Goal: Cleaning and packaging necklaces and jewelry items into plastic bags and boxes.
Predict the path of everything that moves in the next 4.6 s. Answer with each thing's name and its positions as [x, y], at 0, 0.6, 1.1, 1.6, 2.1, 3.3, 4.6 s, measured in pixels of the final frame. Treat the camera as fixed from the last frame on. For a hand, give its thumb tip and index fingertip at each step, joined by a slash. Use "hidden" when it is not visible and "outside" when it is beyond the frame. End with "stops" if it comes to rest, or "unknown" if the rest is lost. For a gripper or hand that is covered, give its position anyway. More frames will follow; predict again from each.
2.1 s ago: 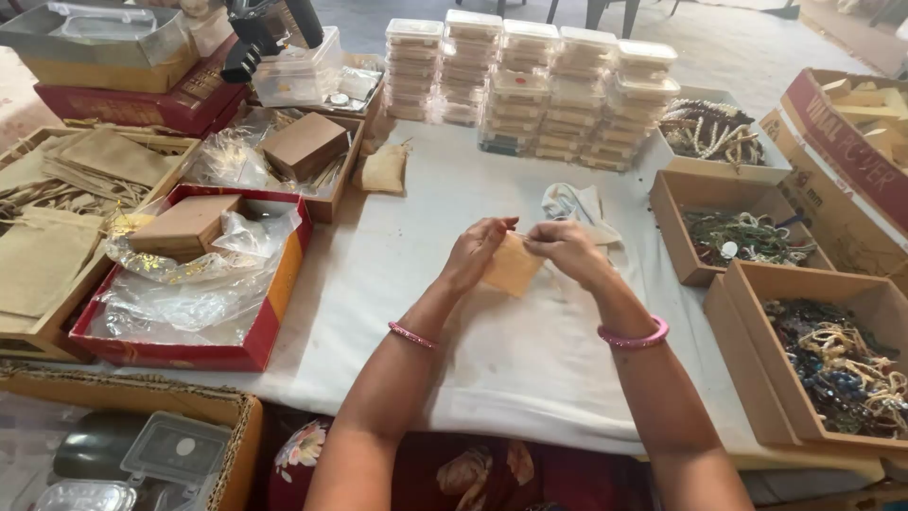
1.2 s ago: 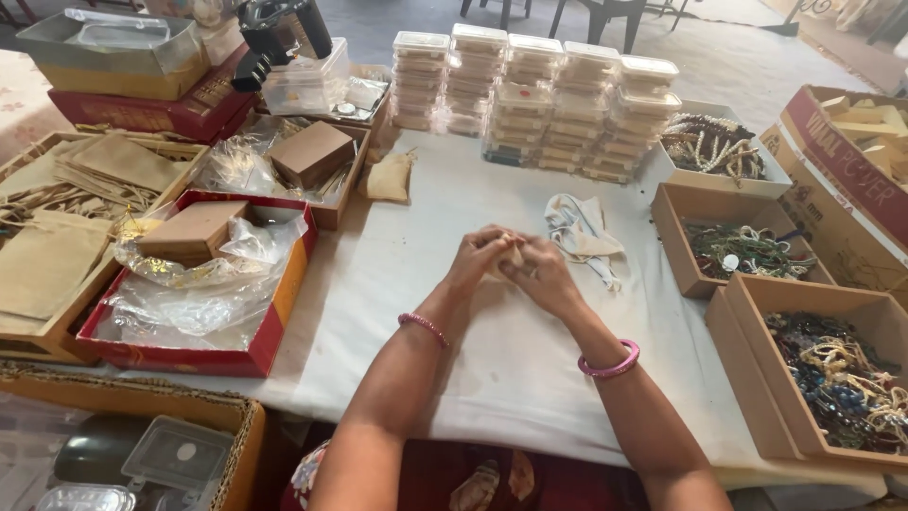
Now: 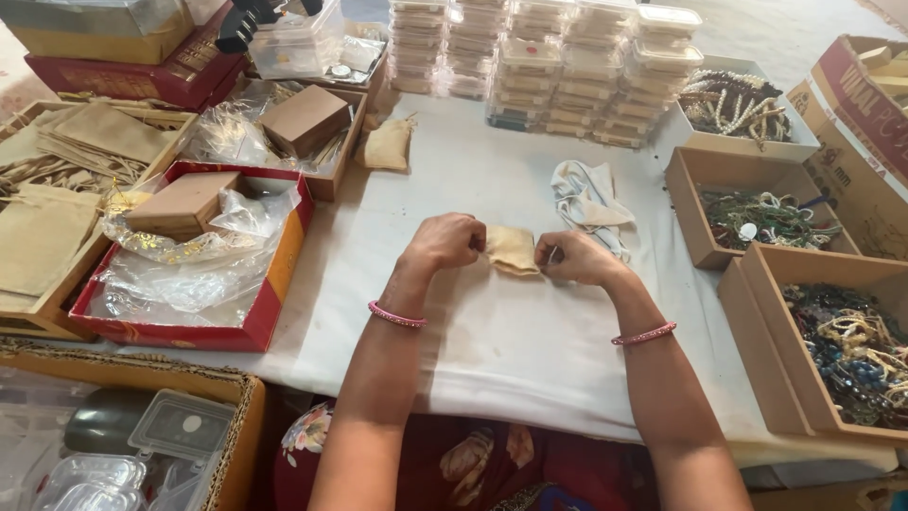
small tan drawstring pouch: [511, 250] [513, 244] [517, 254] [508, 252] [511, 252] [512, 246] [507, 228]
left hand: [470, 250]/[478, 247] [502, 270]/[505, 261] [496, 269]/[510, 260] [506, 251]/[503, 235] [499, 237]/[509, 222] [513, 246]/[506, 234] [219, 242]/[216, 248]
right hand: [547, 271]/[542, 263] [516, 284]/[514, 267] [522, 249]/[522, 236] [514, 261]/[509, 252] [517, 242]/[522, 235] [522, 229]/[528, 226] [526, 230]/[516, 227]

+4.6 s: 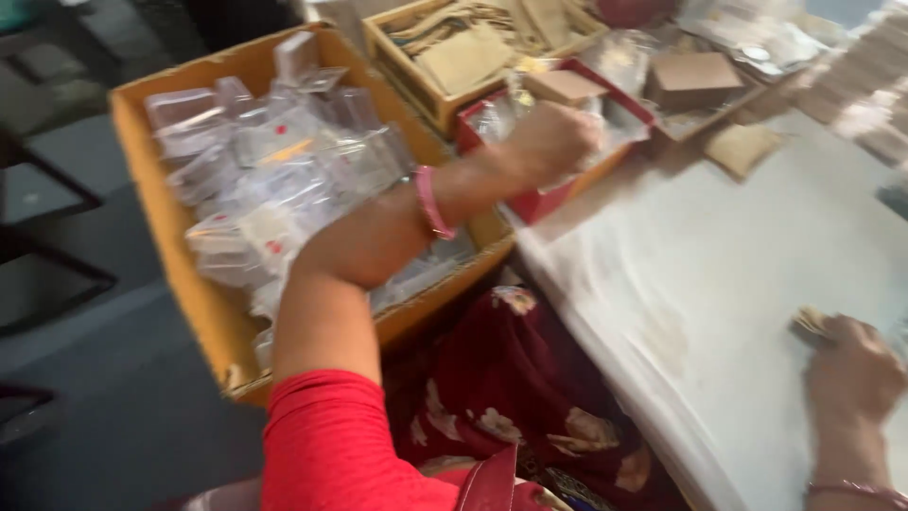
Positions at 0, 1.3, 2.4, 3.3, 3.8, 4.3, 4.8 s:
small tan drawstring pouch: [814, 326] outside outside stops
clear hinged plastic box with red dot sticker: hidden [444, 228] [784, 331] [781, 322] [792, 328] [779, 330] [774, 328]
left hand: [582, 143]/[577, 146] [439, 246]/[441, 201] [733, 353]/[812, 288] [744, 350]/[828, 269] [750, 351]/[827, 273] [751, 355]/[822, 282] [752, 354]/[819, 274]
right hand: [837, 347]/[828, 335] outside [861, 365]/outside [808, 342]/[801, 303] [835, 355]/[825, 344] [791, 345]/[791, 320] [780, 341]/[770, 312]

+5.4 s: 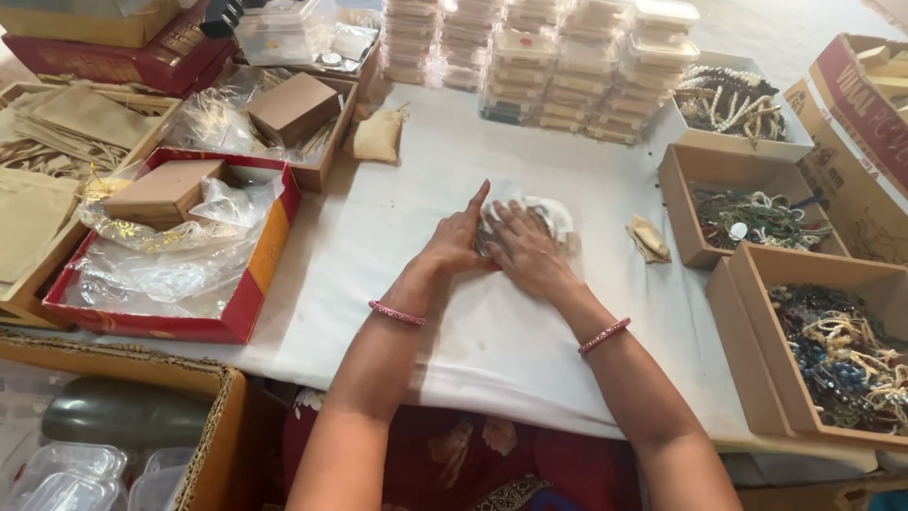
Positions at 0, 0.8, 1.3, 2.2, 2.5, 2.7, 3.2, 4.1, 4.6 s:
white wiping cloth: [539, 217] [539, 217] [520, 229] [536, 225] [566, 198] [537, 195] [535, 205] [548, 192] [518, 193]
clear hinged plastic box with red dot sticker: [495, 238] [495, 233] [495, 238] [505, 231] [520, 236] [521, 233] [515, 229] [516, 197] [509, 203]
left hand: [498, 267]/[484, 178] [497, 259]/[486, 177] [495, 262]/[490, 181] [497, 260]/[496, 180] [518, 257]/[508, 215] [524, 229]/[524, 214] [501, 208]/[511, 209] [491, 184]/[518, 183] [469, 175]/[508, 181]
right hand: [491, 245]/[492, 211] [483, 240]/[487, 208] [506, 250]/[499, 243] [532, 256]/[523, 224] [550, 217]/[559, 199] [535, 219]/[534, 194] [529, 233]/[531, 208] [508, 229]/[533, 177] [485, 247]/[497, 192]

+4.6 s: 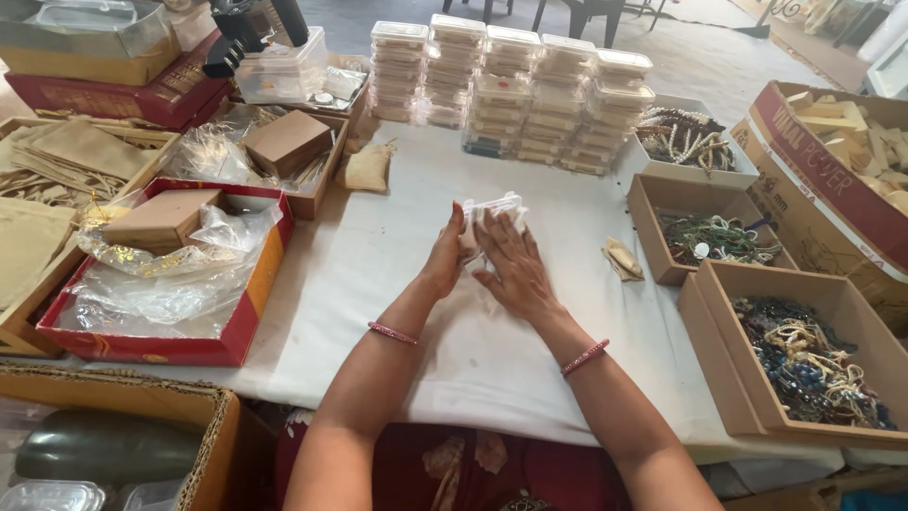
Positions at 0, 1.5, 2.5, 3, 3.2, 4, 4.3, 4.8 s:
white wiping cloth: [499, 221] [488, 237] [499, 232] [507, 231] [514, 226] [504, 236] [478, 263] [483, 248]
clear hinged plastic box with red dot sticker: [491, 231] [488, 232] [473, 216] [476, 216] [488, 216] [484, 217] [469, 216] [466, 209]
left hand: [453, 205]/[489, 211] [479, 227]/[502, 231] [447, 213]/[476, 197] [462, 214]/[487, 208] [482, 223]/[493, 206] [482, 221]/[494, 211] [467, 218]/[484, 221] [461, 213]/[475, 207]
right hand: [470, 272]/[480, 221] [477, 272]/[480, 238] [494, 257]/[491, 246] [494, 254]/[491, 240] [500, 243]/[510, 220] [496, 246]/[501, 227] [475, 280]/[467, 269] [480, 280]/[469, 267]

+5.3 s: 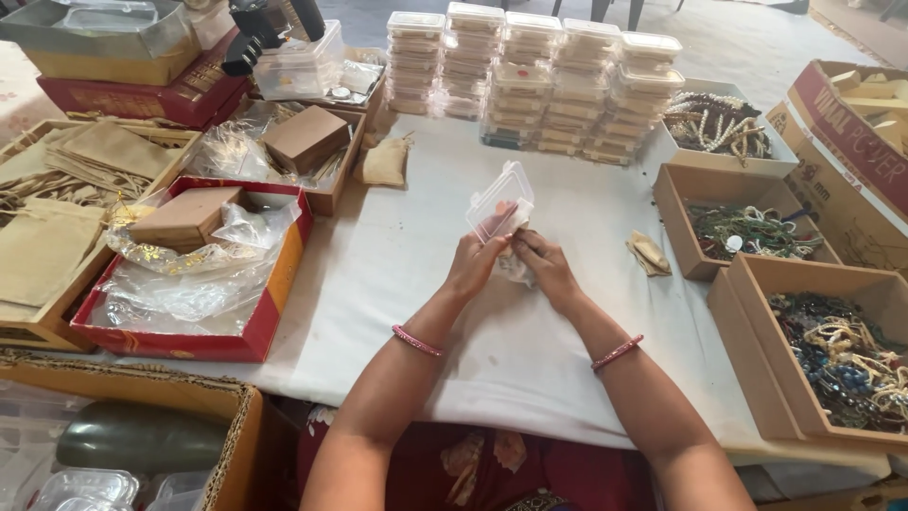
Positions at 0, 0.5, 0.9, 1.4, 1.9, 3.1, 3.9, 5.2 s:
white wiping cloth: [514, 253] [517, 227] [508, 222] [514, 277] [534, 206] [504, 233] [505, 236] [526, 223]
clear hinged plastic box with red dot sticker: [501, 212] [494, 205] [486, 204] [507, 219] [512, 213] [503, 250] [506, 249] [505, 242]
left hand: [501, 235]/[511, 207] [492, 228]/[508, 205] [483, 218]/[505, 207] [505, 242]/[514, 216] [498, 222]/[514, 212] [473, 211]/[504, 227] [466, 209]/[509, 215] [472, 208]/[504, 213]
right hand: [516, 243]/[505, 232] [512, 242]/[521, 231] [502, 257]/[490, 236] [514, 246]/[499, 244] [519, 235]/[522, 209] [485, 275]/[492, 236] [504, 255]/[507, 241] [528, 241]/[517, 222]

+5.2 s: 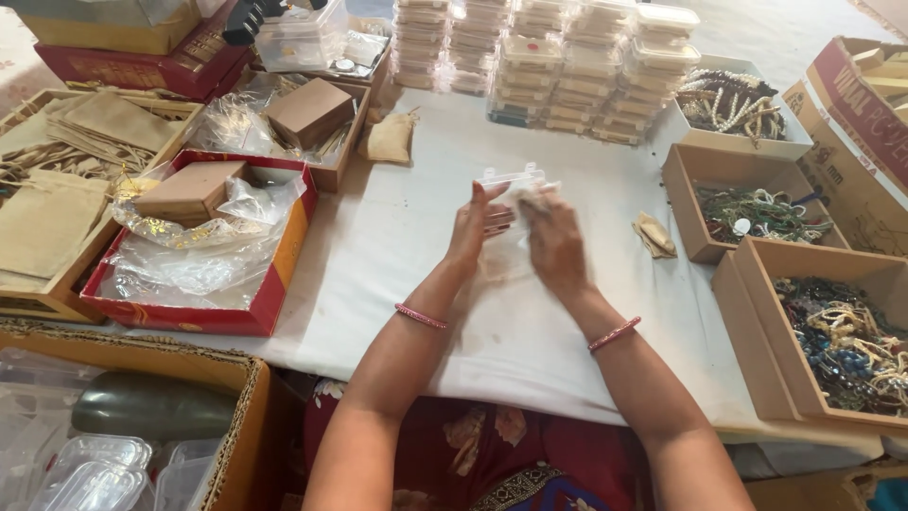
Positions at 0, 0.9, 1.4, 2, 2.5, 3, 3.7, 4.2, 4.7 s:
small tan drawstring pouch: [654, 236] [654, 236] [654, 236] [578, 183] [496, 236] [510, 237] [512, 230] [507, 233] [577, 158]
white wiping cloth: [531, 199] [506, 240] [576, 190] [576, 190] [576, 190] [576, 190] [591, 190] [655, 205] [655, 205]
clear hinged plastic box with red dot sticker: [508, 220] [498, 198] [481, 218] [504, 217] [498, 216] [508, 237] [512, 231] [509, 235] [578, 158]
left hand: [474, 184]/[508, 190] [474, 188]/[489, 176] [461, 179]/[451, 175] [482, 214]/[453, 163] [486, 206]/[456, 162] [507, 251]/[505, 231] [505, 278]/[501, 199] [504, 281]/[482, 176] [503, 289]/[503, 222]
right hand: [532, 219]/[520, 199] [492, 266]/[506, 216] [599, 204]/[612, 192] [582, 196]/[580, 184] [516, 247]/[507, 243] [544, 211]/[541, 198] [569, 215]/[569, 210] [514, 255]/[515, 222] [586, 165]/[581, 157]

